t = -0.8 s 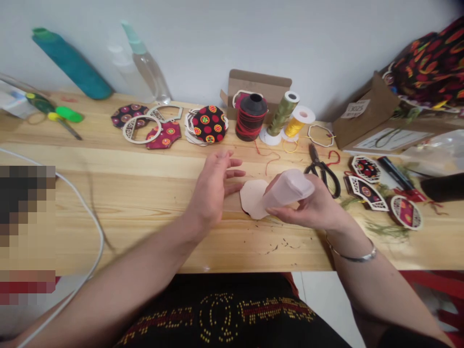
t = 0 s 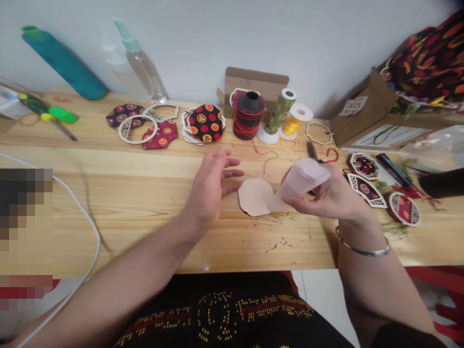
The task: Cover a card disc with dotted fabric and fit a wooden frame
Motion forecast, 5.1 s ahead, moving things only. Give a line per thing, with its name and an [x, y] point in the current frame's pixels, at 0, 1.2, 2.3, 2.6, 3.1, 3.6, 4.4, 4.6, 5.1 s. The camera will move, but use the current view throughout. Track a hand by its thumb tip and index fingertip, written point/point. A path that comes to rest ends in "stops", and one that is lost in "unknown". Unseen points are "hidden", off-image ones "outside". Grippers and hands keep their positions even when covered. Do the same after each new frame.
translucent glue bottle: [300, 181] [294, 175] [390, 43] [335, 71] [338, 69] stops
black dotted fabric piece: [206, 123] [206, 123] [206, 123] [206, 123] [206, 123] [206, 123] [202, 128] [221, 147] [250, 180]
left hand: [225, 147]/[231, 154] [225, 147]/[231, 155] [219, 145]/[224, 152] [218, 145]/[224, 152] [221, 147]/[224, 153] [220, 150]/[224, 154] [195, 142]/[196, 142] [203, 144]/[218, 149] [249, 167]/[252, 158]
right hand: [284, 200]/[288, 194] [274, 193]/[278, 186] [352, 101]/[346, 105] [328, 104]/[323, 107] [312, 100]/[310, 105] [313, 76]/[299, 79] [212, 132]/[216, 137] [218, 140]/[228, 151] [273, 146]/[261, 166]

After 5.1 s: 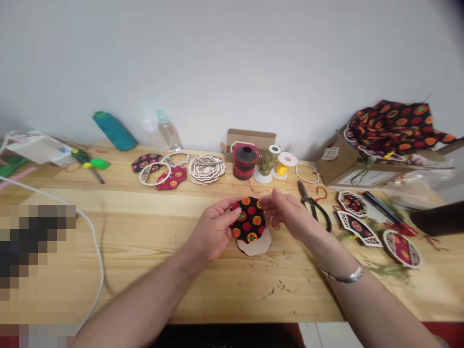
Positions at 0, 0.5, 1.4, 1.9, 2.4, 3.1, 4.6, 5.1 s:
black dotted fabric piece: [248, 219] [246, 205] [256, 210] [256, 209] [255, 210] [259, 229] [257, 235] [256, 235]
left hand: [246, 208]/[249, 199] [238, 203]/[245, 195] [244, 226]/[256, 202] [246, 212]/[253, 205] [244, 206]/[243, 203] [248, 222]/[246, 226] [248, 234]/[241, 239] [246, 234]/[240, 238]
right hand: [265, 191]/[257, 206] [273, 187]/[266, 197] [265, 205]/[267, 206] [268, 199]/[269, 205] [271, 194]/[269, 204] [266, 220]/[273, 220] [263, 226]/[272, 229] [264, 225]/[270, 228]

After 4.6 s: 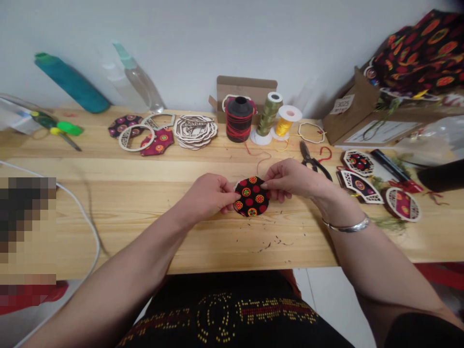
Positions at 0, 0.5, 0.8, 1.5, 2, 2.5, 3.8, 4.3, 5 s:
left hand: [242, 197]/[235, 201] [240, 196]/[234, 200] [239, 195]/[233, 200] [239, 195]/[233, 200] [239, 195]/[232, 198] [227, 171]/[227, 168] [225, 172]/[223, 191] [226, 172]/[227, 190] [230, 179]/[227, 189]
right hand: [258, 188]/[267, 190] [260, 187]/[266, 190] [260, 187]/[266, 191] [260, 188]/[266, 191] [260, 189]/[265, 190] [267, 165]/[269, 174] [259, 201]/[253, 209] stops

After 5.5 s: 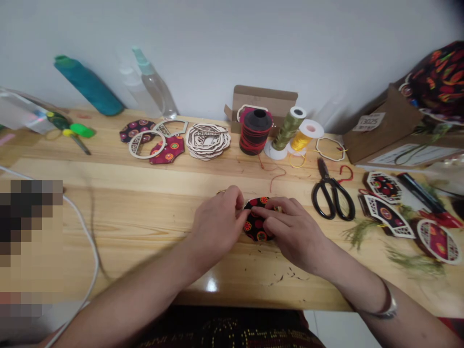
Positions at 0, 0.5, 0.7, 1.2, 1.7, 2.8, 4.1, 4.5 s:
left hand: [243, 208]/[241, 207] [242, 202]/[243, 196] [246, 203]/[253, 198] [256, 216]/[266, 199] [252, 215]/[263, 196] [253, 216]/[263, 198] [237, 204]/[248, 186] [246, 206]/[247, 186]
right hand: [274, 224]/[265, 234] [313, 192]/[310, 196] [310, 196]/[306, 202] [301, 212]/[295, 224] [303, 212]/[298, 224] [308, 216]/[304, 228] [294, 214]/[291, 228] [295, 217]/[291, 232]

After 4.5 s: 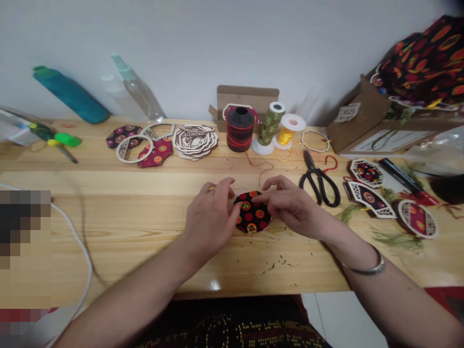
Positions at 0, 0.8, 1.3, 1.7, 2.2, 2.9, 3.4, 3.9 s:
left hand: [235, 202]/[235, 182] [249, 214]/[243, 180] [246, 217]/[239, 177] [248, 218]/[242, 178] [253, 222]/[256, 182] [261, 228]/[262, 182] stops
right hand: [282, 208]/[278, 222] [292, 216]/[290, 234] [293, 219]/[291, 237] [295, 217]/[294, 234] [296, 212]/[293, 226] [290, 212]/[285, 228] [290, 213]/[286, 229] [292, 214]/[288, 230]

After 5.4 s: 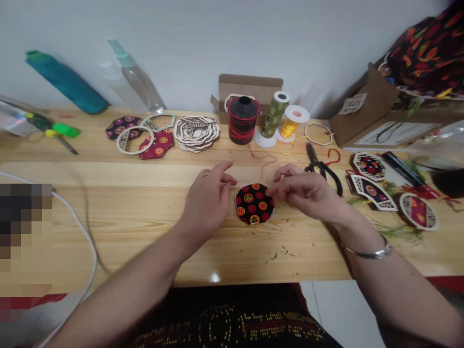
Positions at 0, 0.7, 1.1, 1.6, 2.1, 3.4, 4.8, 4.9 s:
left hand: [226, 184]/[233, 163] [242, 200]/[242, 168] [248, 208]/[239, 170] [245, 207]/[240, 171] [248, 209]/[239, 171] [244, 202]/[253, 177] [241, 195]/[250, 176] [240, 195]/[248, 175]
right hand: [290, 196]/[281, 205] [292, 204]/[284, 219] [293, 205]/[283, 219] [293, 207]/[290, 222] [293, 208]/[289, 225] [296, 196]/[290, 208] stops

